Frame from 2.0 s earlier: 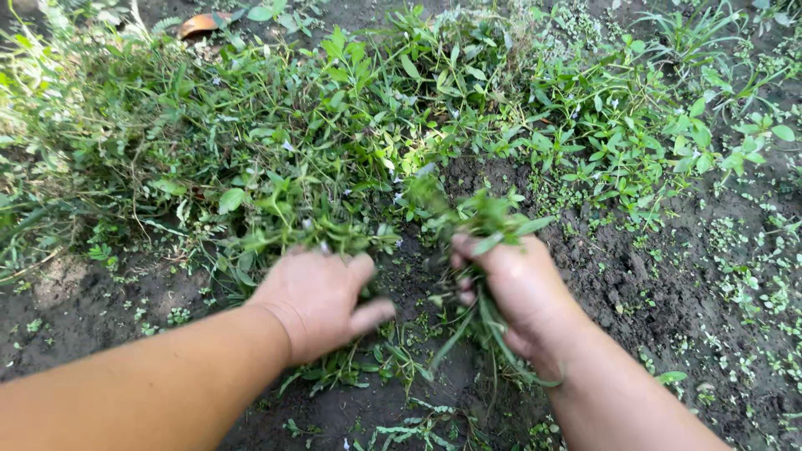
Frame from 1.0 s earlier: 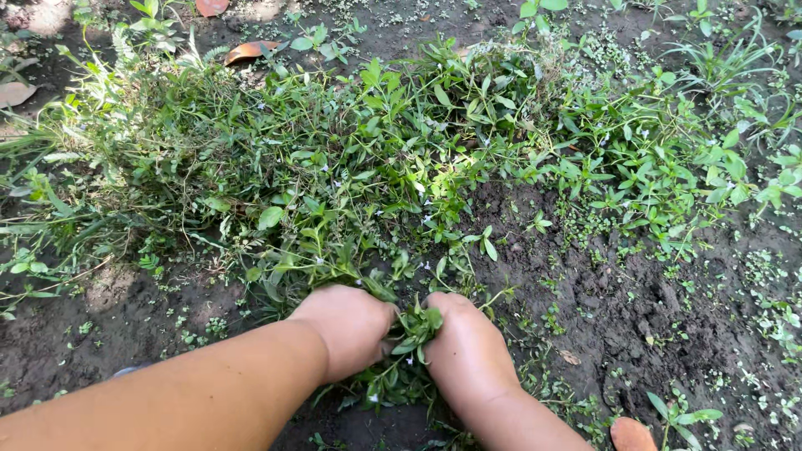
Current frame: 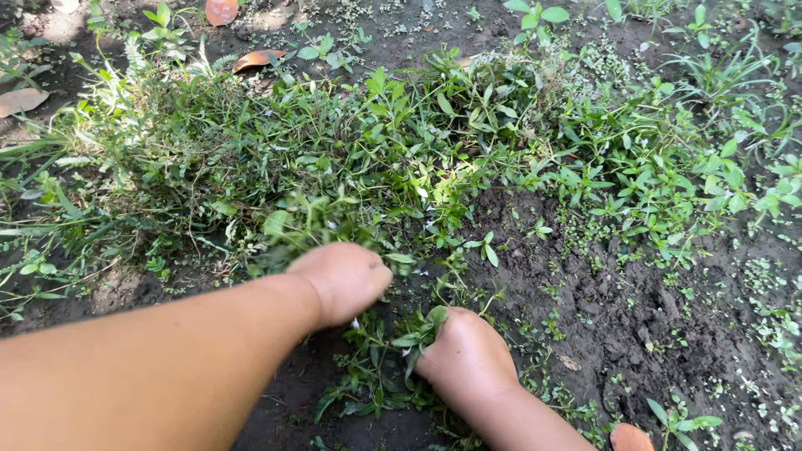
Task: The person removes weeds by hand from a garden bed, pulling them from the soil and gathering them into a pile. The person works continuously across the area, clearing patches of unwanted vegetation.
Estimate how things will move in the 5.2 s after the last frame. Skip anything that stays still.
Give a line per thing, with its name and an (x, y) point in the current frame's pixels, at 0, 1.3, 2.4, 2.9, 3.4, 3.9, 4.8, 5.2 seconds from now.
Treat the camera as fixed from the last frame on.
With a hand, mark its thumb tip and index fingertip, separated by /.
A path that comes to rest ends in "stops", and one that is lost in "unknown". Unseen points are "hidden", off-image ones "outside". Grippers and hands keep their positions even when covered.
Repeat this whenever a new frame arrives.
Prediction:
bunch of weeds with long narrow leaves: (424, 336) (495, 258) (473, 270) (462, 264) (585, 248) (580, 245) (618, 216) (573, 227)
bunch of leafy flowering weeds: (313, 231) (242, 176) hidden hidden hidden hidden hidden hidden
handful of green weeds: hidden hidden (298, 318) (386, 154) (396, 145) hidden hidden hidden
tangled heap of weeds: (424, 130) (424, 130) (424, 130) (424, 130) (424, 130) (424, 130) (424, 130) (517, 110)
left hand: (385, 277)/(371, 289) (332, 243)/(288, 216) (294, 257)/(288, 280) (349, 135)/(339, 155) (462, 232)/(464, 194) (530, 221)/(530, 198) (494, 208)/(500, 197) (501, 221)/(495, 222)
right hand: (426, 346)/(432, 338) (497, 245)/(504, 237) (472, 269)/(474, 245) (461, 290)/(461, 253) (610, 269)/(627, 240) (595, 231)/(599, 221) (634, 227)/(627, 220) (589, 239)/(583, 228)

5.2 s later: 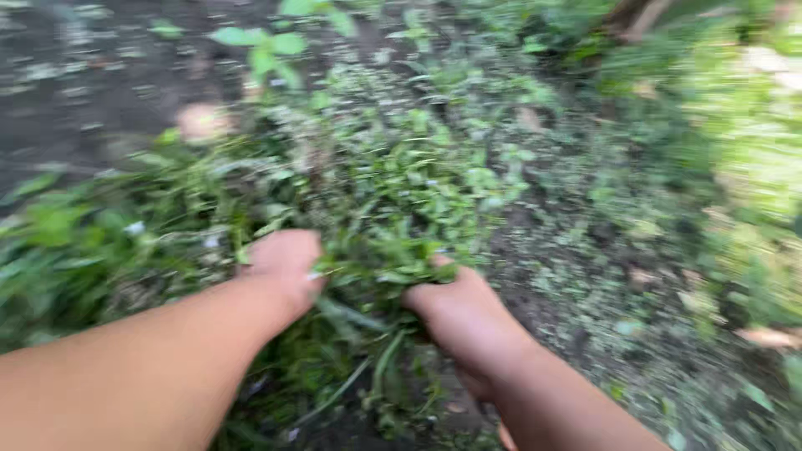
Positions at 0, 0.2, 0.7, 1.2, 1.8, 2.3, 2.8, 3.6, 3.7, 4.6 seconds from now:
bunch of weeds with long narrow leaves: (386, 282) (386, 282) (290, 265) hidden hidden hidden hidden hidden hidden hidden
tangled heap of weeds: (219, 225) (140, 257) (128, 270) (13, 264) outside outside outside outside stops
small flowering weed clump: hidden hidden hidden hidden (260, 393) (260, 393) (260, 393) (260, 393) (263, 417) (254, 417)
left hand: (309, 269)/(303, 269) (229, 246)/(210, 250) (247, 213)/(118, 153) (256, 253)/(219, 165) outside (125, 389)/(144, 308) (10, 345)/outside (272, 333)/(244, 343) (275, 332)/(256, 338) (275, 335)/(260, 340)
right hand: (406, 296)/(396, 274) (398, 283)/(394, 277) (310, 300)/(327, 236) (438, 260)/(476, 230) (310, 290)/(301, 250) (318, 295)/(311, 275) (311, 314)/(296, 298) (289, 373)/(279, 332) (288, 365)/(277, 333) (300, 337)/(285, 336)

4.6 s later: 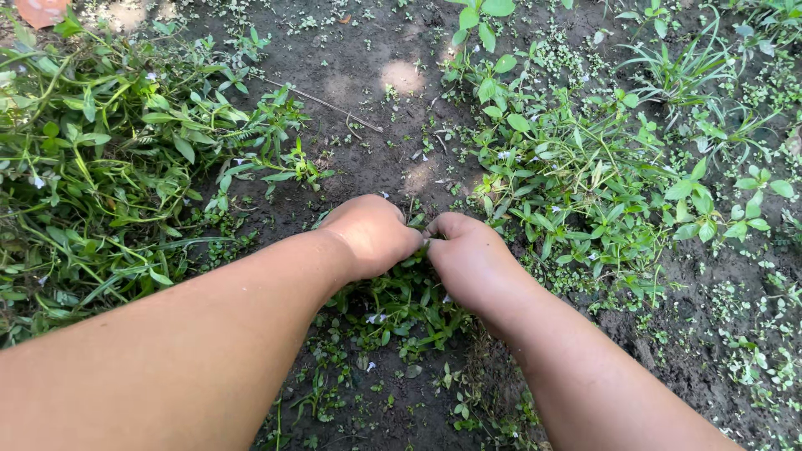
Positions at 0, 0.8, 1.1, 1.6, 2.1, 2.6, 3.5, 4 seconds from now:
small flowering weed clump: (399, 288) (365, 185) (291, 129) (349, 175) (460, 231) hidden hidden hidden
left hand: (414, 243)/(397, 246) (360, 146)/(360, 155) (283, 108)/(275, 117) (355, 138)/(337, 138) (450, 218)/(416, 178) (514, 251)/(485, 223) (593, 274)/(586, 235) (586, 266)/(564, 250)
right hand: (433, 251)/(419, 248) (474, 217)/(473, 209) (444, 242)/(440, 227) (387, 332)/(374, 309) (585, 251)/(611, 233) (555, 243)/(592, 218) (582, 253)/(584, 242) (619, 267)/(611, 264)

